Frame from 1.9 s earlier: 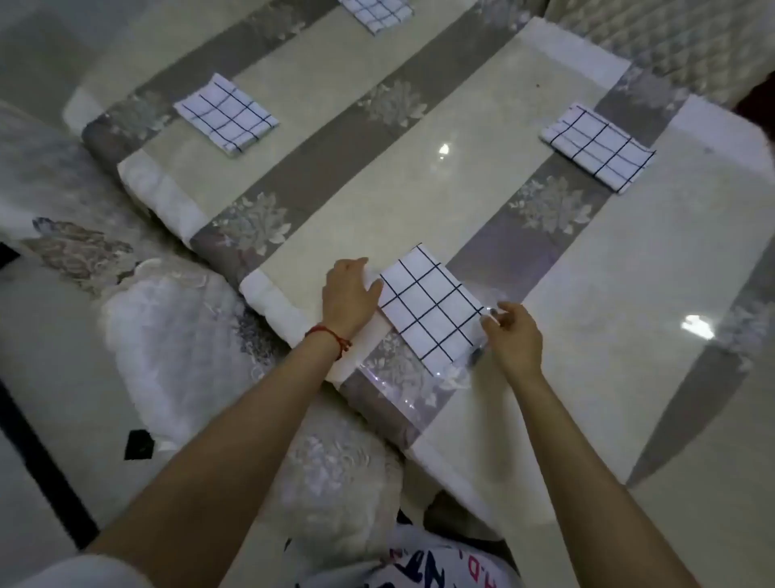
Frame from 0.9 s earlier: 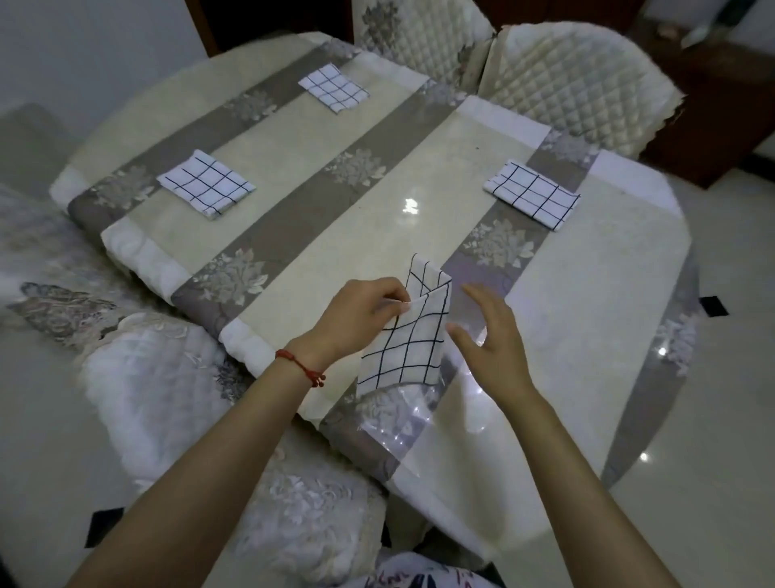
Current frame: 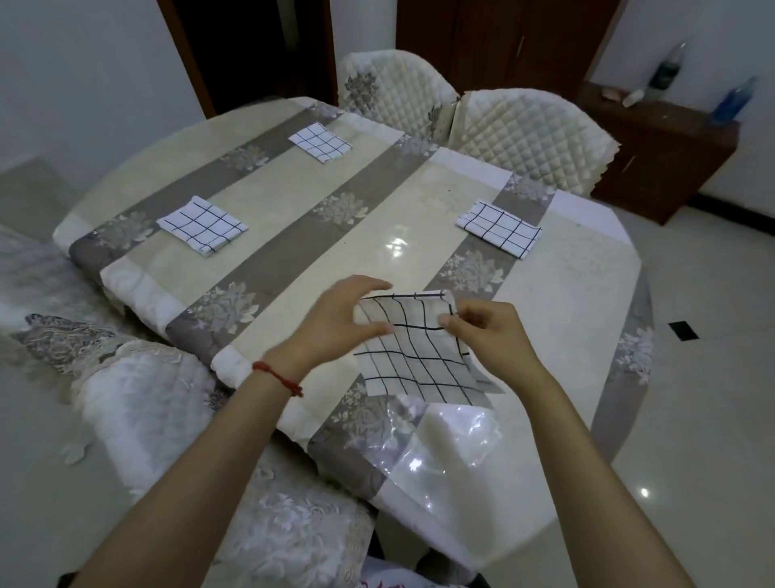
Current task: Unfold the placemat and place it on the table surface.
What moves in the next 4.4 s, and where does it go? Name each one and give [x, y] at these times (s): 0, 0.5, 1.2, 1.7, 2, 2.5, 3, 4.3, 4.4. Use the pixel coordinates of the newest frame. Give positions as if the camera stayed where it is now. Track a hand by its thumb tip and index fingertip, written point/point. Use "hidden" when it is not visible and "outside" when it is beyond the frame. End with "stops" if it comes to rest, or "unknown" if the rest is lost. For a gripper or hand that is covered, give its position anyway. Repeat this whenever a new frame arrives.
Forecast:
white checked placemat: [418, 348] [435, 385] [394, 354] [443, 348] [428, 372] [412, 337] [413, 332] [409, 325] [412, 326]
left hand: [398, 326]/[392, 286] [453, 328]/[435, 329] [379, 292]/[378, 302] [438, 301]/[430, 308] [437, 305]/[435, 313] [323, 267]/[325, 281] [228, 288]/[231, 296] [312, 285]/[304, 282] [315, 291]/[300, 284]
right hand: [438, 316]/[459, 335] [433, 298]/[449, 324] [463, 304]/[466, 310] [438, 285]/[441, 297] [428, 285]/[430, 303] [507, 283]/[516, 274] [572, 314]/[557, 291] [537, 348]/[547, 344] [539, 357]/[545, 364]

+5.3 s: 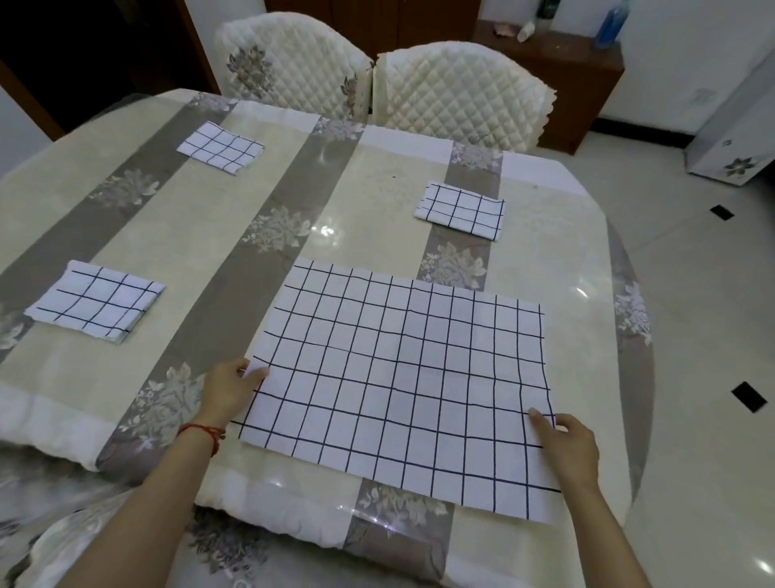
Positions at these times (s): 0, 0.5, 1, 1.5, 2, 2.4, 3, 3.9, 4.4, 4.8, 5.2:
left hand: [268, 367]/[260, 369] [254, 368]/[245, 372] [384, 371]/[373, 351] [386, 372]/[375, 342] [406, 362]/[381, 331] [344, 301]/[323, 278] [338, 366]/[319, 335] [109, 358]/[115, 338] [28, 309]/[28, 294] [62, 305]/[65, 309] [37, 300]/[37, 296]
right hand: [531, 405]/[544, 415] [528, 443]/[538, 450] [404, 365]/[409, 350] [461, 339]/[481, 319] [464, 393]/[487, 366] [466, 392]/[489, 366] [466, 394]/[487, 368] [256, 375]/[267, 351] [125, 330]/[147, 316] [120, 319]/[143, 306] [124, 309]/[128, 299]

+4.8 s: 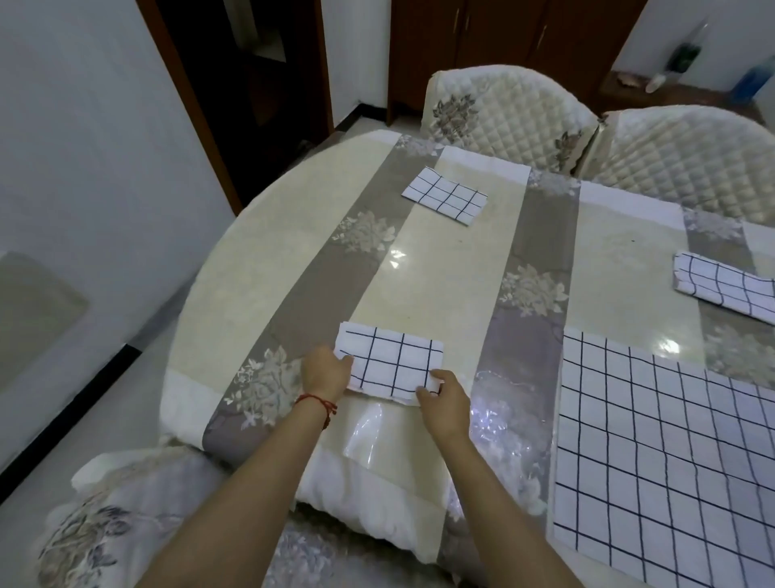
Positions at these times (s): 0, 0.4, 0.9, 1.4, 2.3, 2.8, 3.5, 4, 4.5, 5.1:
white checked placemat: [389, 361] [397, 370] [436, 419] [420, 380] [334, 359] [358, 378] [379, 343] [387, 367] [379, 336] [382, 384]
left hand: [348, 359]/[343, 362] [350, 358]/[339, 350] [426, 373]/[422, 375] [384, 318]/[362, 353] [325, 289]/[313, 305] [370, 336]/[363, 351] [292, 262]/[280, 283] [411, 321]/[410, 308] [348, 226]/[306, 253] [430, 294]/[407, 286]
right hand: [422, 385]/[430, 369] [451, 381]/[446, 368] [475, 373]/[473, 360] [490, 403]/[506, 421] [362, 348]/[391, 381] [355, 335]/[391, 362] [465, 329]/[476, 342] [398, 313]/[400, 317] [477, 369]/[473, 381] [408, 299]/[411, 312]

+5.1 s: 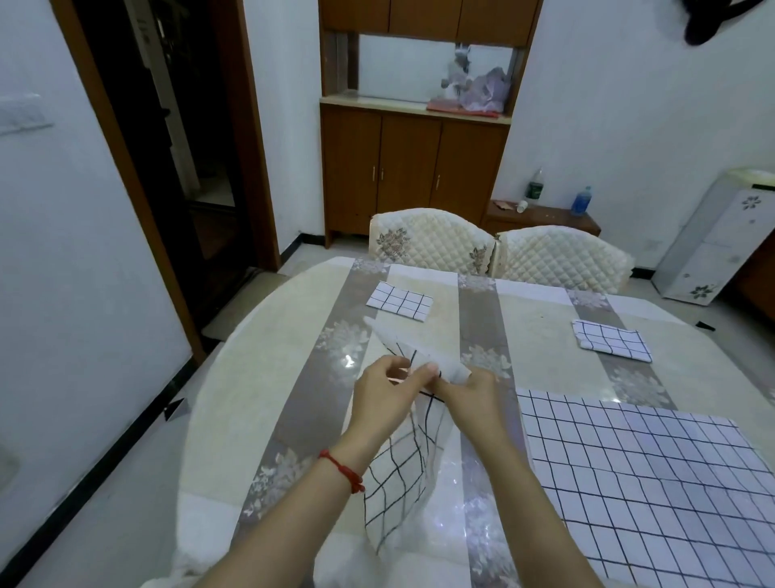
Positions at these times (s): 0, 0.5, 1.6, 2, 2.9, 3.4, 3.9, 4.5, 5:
white checked placemat: [409, 436] [408, 442] [408, 318] [390, 390] [388, 428] [390, 435] [390, 438] stops
left hand: [434, 361]/[413, 362] [393, 364]/[395, 373] [282, 281]/[283, 277] [256, 421]/[268, 408] [251, 498]/[253, 502] [244, 511]/[254, 505] [241, 510]/[258, 490] [238, 545]/[246, 523] [216, 542]/[252, 502]
right hand: [420, 368]/[421, 378] [416, 386]/[428, 399] [553, 322]/[550, 322] [526, 458]/[511, 433] [528, 579]/[508, 530] [531, 576]/[517, 540] [523, 584]/[505, 531] outside/[494, 558] [513, 572]/[495, 547]

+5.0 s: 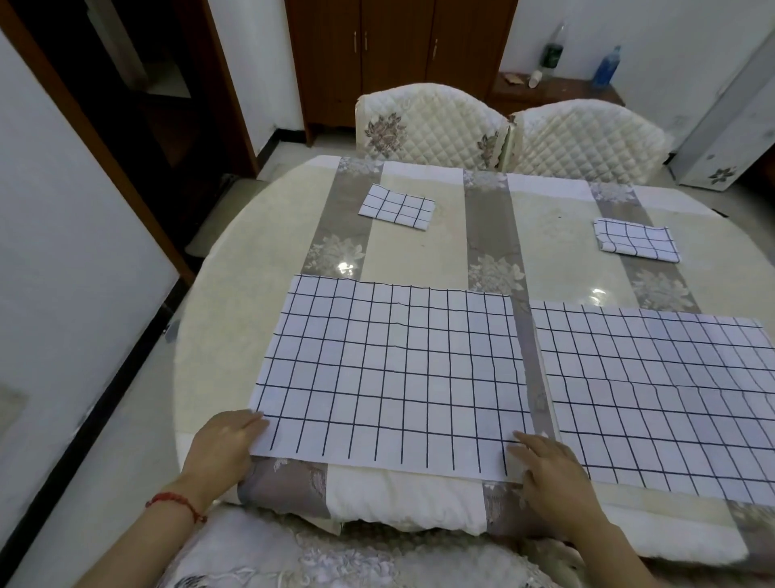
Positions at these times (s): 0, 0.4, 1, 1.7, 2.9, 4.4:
left hand: [223, 478]/[255, 438] [379, 391]/[377, 379] [383, 386]/[377, 361] [388, 369]/[380, 351] [319, 365]/[304, 344] outside
right hand: [527, 488]/[508, 466] [402, 385]/[398, 370] [384, 331]/[385, 313] [413, 362]/[419, 342] [408, 362]/[412, 342] outside/[18, 560]

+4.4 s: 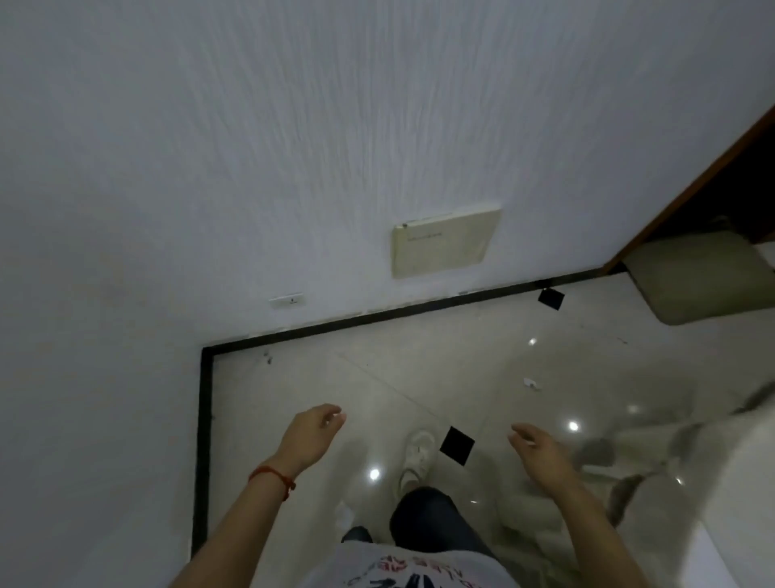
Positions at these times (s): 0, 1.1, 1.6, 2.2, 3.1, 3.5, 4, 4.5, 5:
left hand: [343, 415]/[340, 411] [540, 201]/[535, 208] [655, 196]/[660, 196] outside outside outside outside outside outside
right hand: [510, 435]/[510, 430] [626, 305]/[613, 315] [731, 300]/[719, 300] outside outside outside outside outside outside

